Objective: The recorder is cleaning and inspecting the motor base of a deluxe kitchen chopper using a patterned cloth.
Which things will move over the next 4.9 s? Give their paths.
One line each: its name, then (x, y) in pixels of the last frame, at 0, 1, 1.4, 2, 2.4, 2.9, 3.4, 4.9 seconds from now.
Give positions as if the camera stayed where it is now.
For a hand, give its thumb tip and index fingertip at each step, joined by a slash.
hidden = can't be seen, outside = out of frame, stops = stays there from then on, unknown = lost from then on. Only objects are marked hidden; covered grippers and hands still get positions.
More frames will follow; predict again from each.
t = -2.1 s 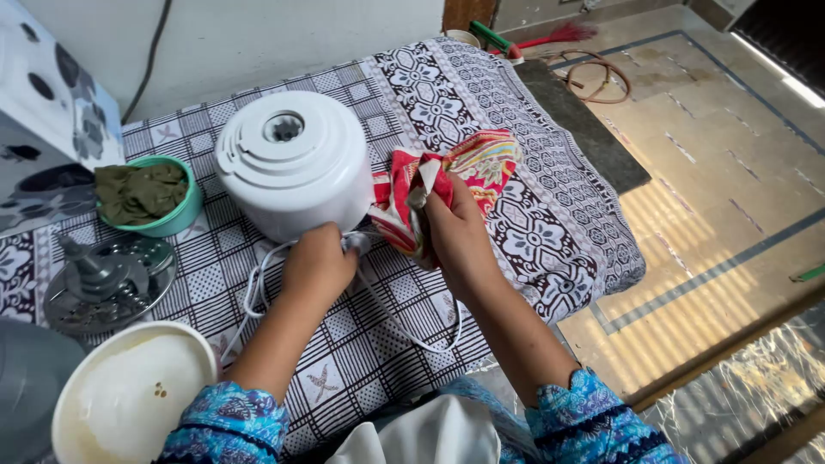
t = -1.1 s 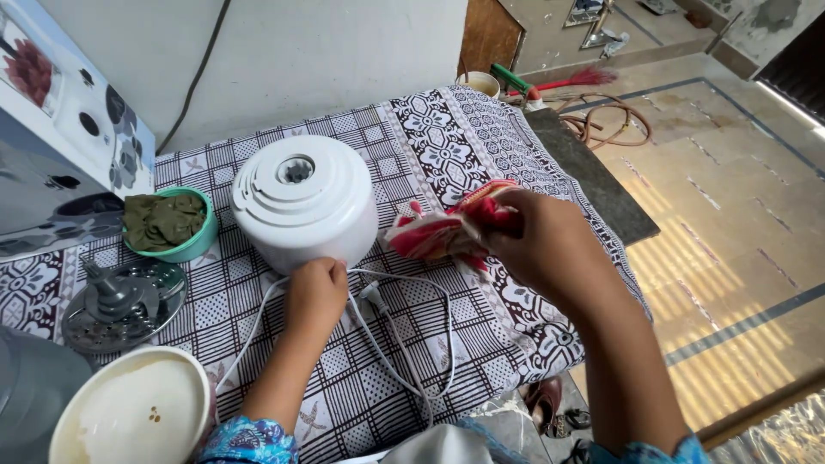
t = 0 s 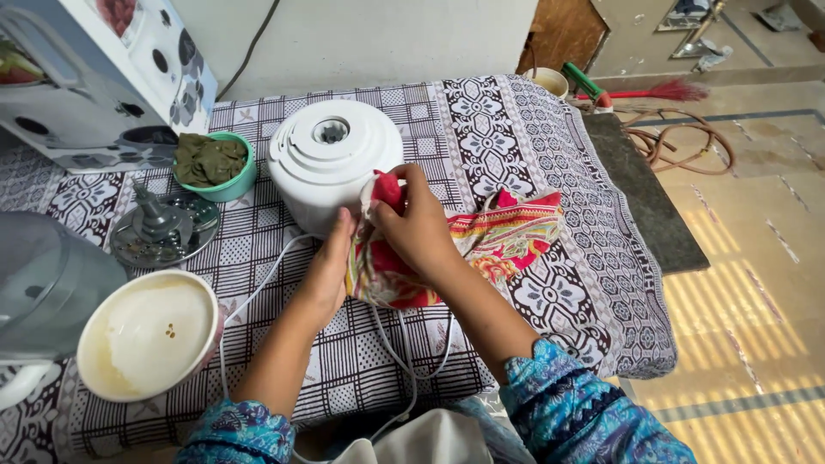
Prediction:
red patterned cloth: (458, 245) (382, 348) (319, 349) (343, 319) (359, 307) (342, 318) (357, 315) (353, 315)
left hand: (343, 213)/(373, 210) (250, 348)/(272, 337) (157, 364)/(186, 344) (161, 412)/(168, 393) (149, 408)/(158, 408) (104, 356)/(111, 356) (137, 342)/(147, 338) (119, 339)/(125, 320)
right hand: (377, 205)/(391, 178) (194, 298)/(197, 272) (100, 358)/(87, 337) (134, 369)/(140, 323) (157, 342)/(170, 313) (139, 345)/(126, 315) (149, 333)/(159, 314) (154, 324)/(167, 309)

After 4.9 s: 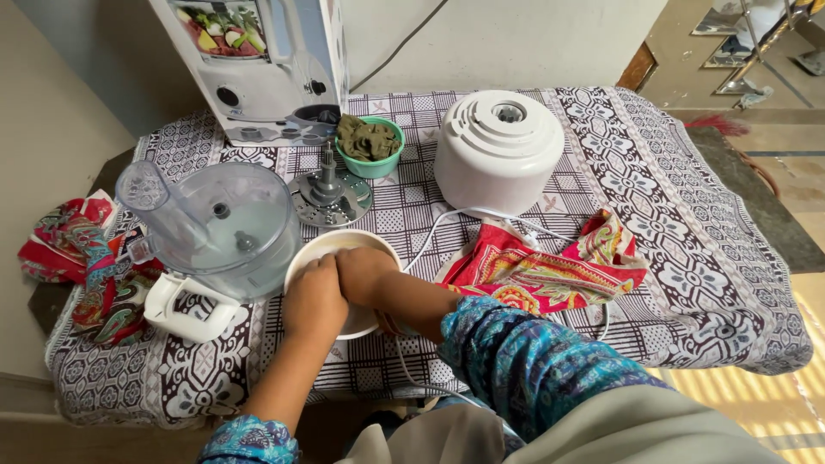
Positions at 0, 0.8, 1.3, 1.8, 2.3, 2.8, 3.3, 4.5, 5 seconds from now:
red patterned cloth: (539, 273) (539, 271) (537, 274) (538, 274) (536, 271) (532, 265) (528, 266) (521, 266) (521, 266)
left hand: (330, 283)/(332, 267) (322, 268)/(327, 252) (315, 261)/(324, 249) (319, 257)/(326, 250) (326, 256)/(326, 253) (325, 251)/(325, 244) (338, 268)/(332, 249) (332, 244)/(353, 262) (341, 247)/(357, 257)
right hand: (344, 277)/(347, 267) (346, 261)/(347, 263) (343, 255)/(338, 257) (328, 257)/(346, 274) (328, 251)/(346, 272) (347, 260)/(347, 227) (356, 250)/(361, 221) (341, 267)/(347, 271) (361, 282)/(368, 277)

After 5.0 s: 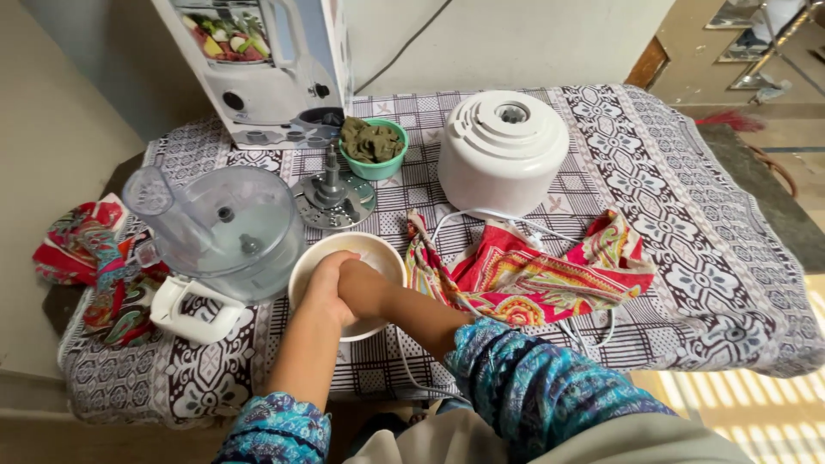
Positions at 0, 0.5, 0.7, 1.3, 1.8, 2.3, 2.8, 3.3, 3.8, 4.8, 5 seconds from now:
left hand: (352, 251)/(369, 260) (352, 252)/(360, 255) (344, 250)/(353, 250) (336, 262)/(337, 253) (339, 261)/(355, 264) (319, 237)/(344, 240) (338, 238)/(349, 240) (333, 239)/(347, 236) (322, 225)/(344, 227) (360, 218)/(362, 229) (408, 226)/(403, 216)
right hand: (373, 284)/(380, 279) (365, 251)/(352, 235) (349, 256)/(334, 260) (344, 281)/(350, 269) (359, 272)/(352, 277) (338, 277)/(343, 270) (408, 208)/(407, 203) (399, 225)/(392, 198) (332, 238)/(344, 260) (396, 238)/(402, 226) (528, 220)/(524, 199)

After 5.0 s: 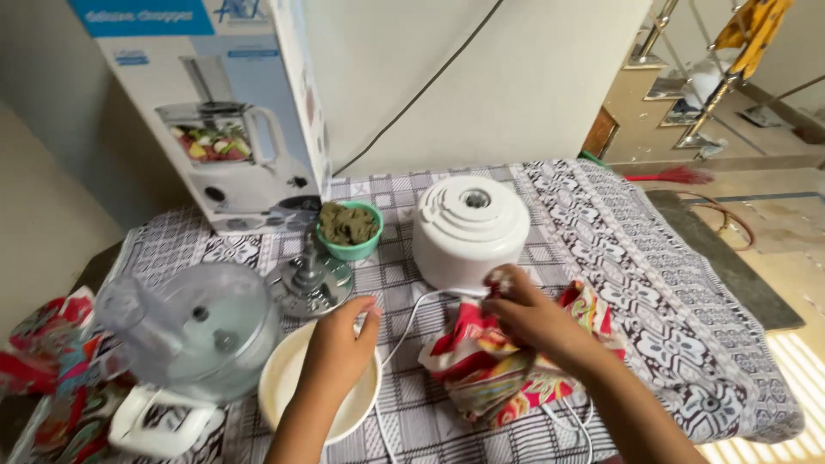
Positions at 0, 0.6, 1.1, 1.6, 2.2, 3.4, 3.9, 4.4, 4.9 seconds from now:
red patterned cloth: (509, 361) (681, 285) (703, 292) (752, 262) (707, 275) (679, 291) (675, 289) (680, 287) (700, 273)
white power cord with plug: (418, 307) (418, 307) (585, 319) (591, 226) (586, 230) (538, 293) (528, 312) (530, 315) (576, 309)
left hand: (378, 312)/(374, 301) (486, 293)/(470, 271) (547, 282)/(537, 292) (596, 145)/(597, 139) (575, 179)/(563, 169) (504, 284)/(507, 289) (502, 290)/(509, 293) (502, 299)/(506, 309) (581, 267)/(573, 271)
right hand: (488, 305)/(484, 284) (803, 135)/outside (670, 210)/(672, 188) (619, 274)/(601, 261) (541, 281)/(551, 268) (557, 303)/(555, 290) (544, 256)/(548, 256) (583, 230)/(583, 228) (613, 212)/(606, 214)

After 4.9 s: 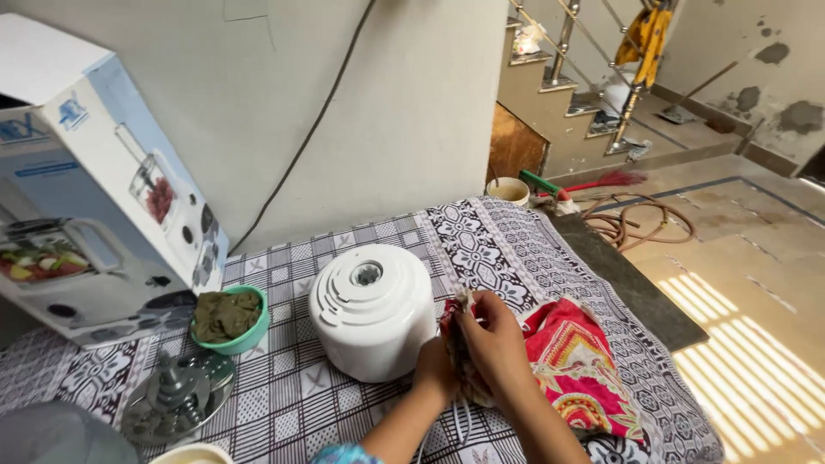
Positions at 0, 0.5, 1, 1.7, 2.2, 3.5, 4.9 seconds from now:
red patterned cloth: (561, 367) (549, 371) (549, 371) (549, 378) (551, 378) (556, 371) (539, 371)
white chopper motor base: (371, 311) (371, 311) (373, 306) (361, 317) (345, 331) (361, 346) (355, 347)
white power cord with plug: (458, 415) (400, 391) stops
left hand: (465, 352)/(461, 355) (415, 303)/(427, 295) (363, 244)/(366, 261) (328, 265)/(325, 288) (292, 309)/(289, 326) (294, 327)/(314, 352) (396, 309)/(374, 302)
right hand: (457, 311)/(454, 310) (441, 318)/(440, 324) (393, 323)/(437, 309) (390, 324)/(419, 324) (394, 315)/(411, 307) (420, 287)/(414, 307) (420, 293)/(413, 290)

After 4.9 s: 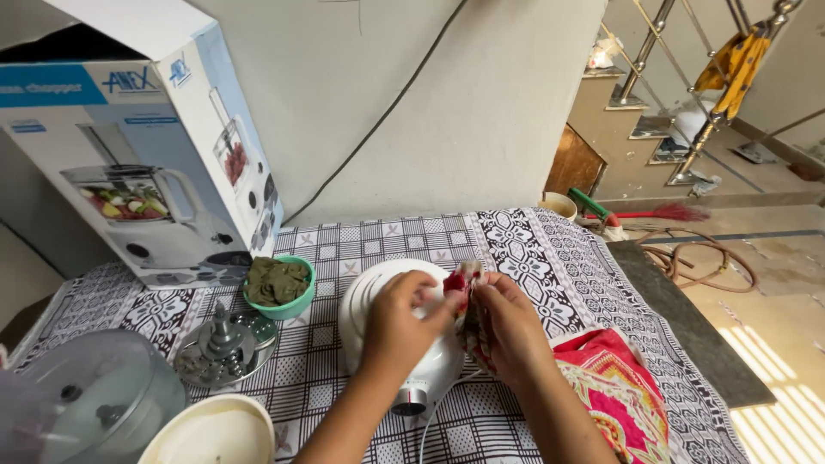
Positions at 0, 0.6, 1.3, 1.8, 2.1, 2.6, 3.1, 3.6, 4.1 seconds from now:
red patterned cloth: (593, 387) (570, 379) (527, 391) (460, 433) (430, 433) (417, 434) (428, 442) (426, 457) (446, 458)
left hand: (455, 298)/(433, 287) (408, 280)/(418, 276) (390, 329)/(400, 312) (199, 383)/(225, 371) (171, 392)/(201, 383) (214, 405)/(217, 397) (226, 413)/(228, 406) (203, 422)/(207, 414) (225, 415)/(225, 412)
right hand: (479, 287)/(471, 284) (469, 271)/(459, 266) (420, 302)/(420, 318) outside outside (213, 421)/(202, 418) (218, 410)/(213, 412) (195, 446)/(175, 423) (224, 412)/(222, 426)

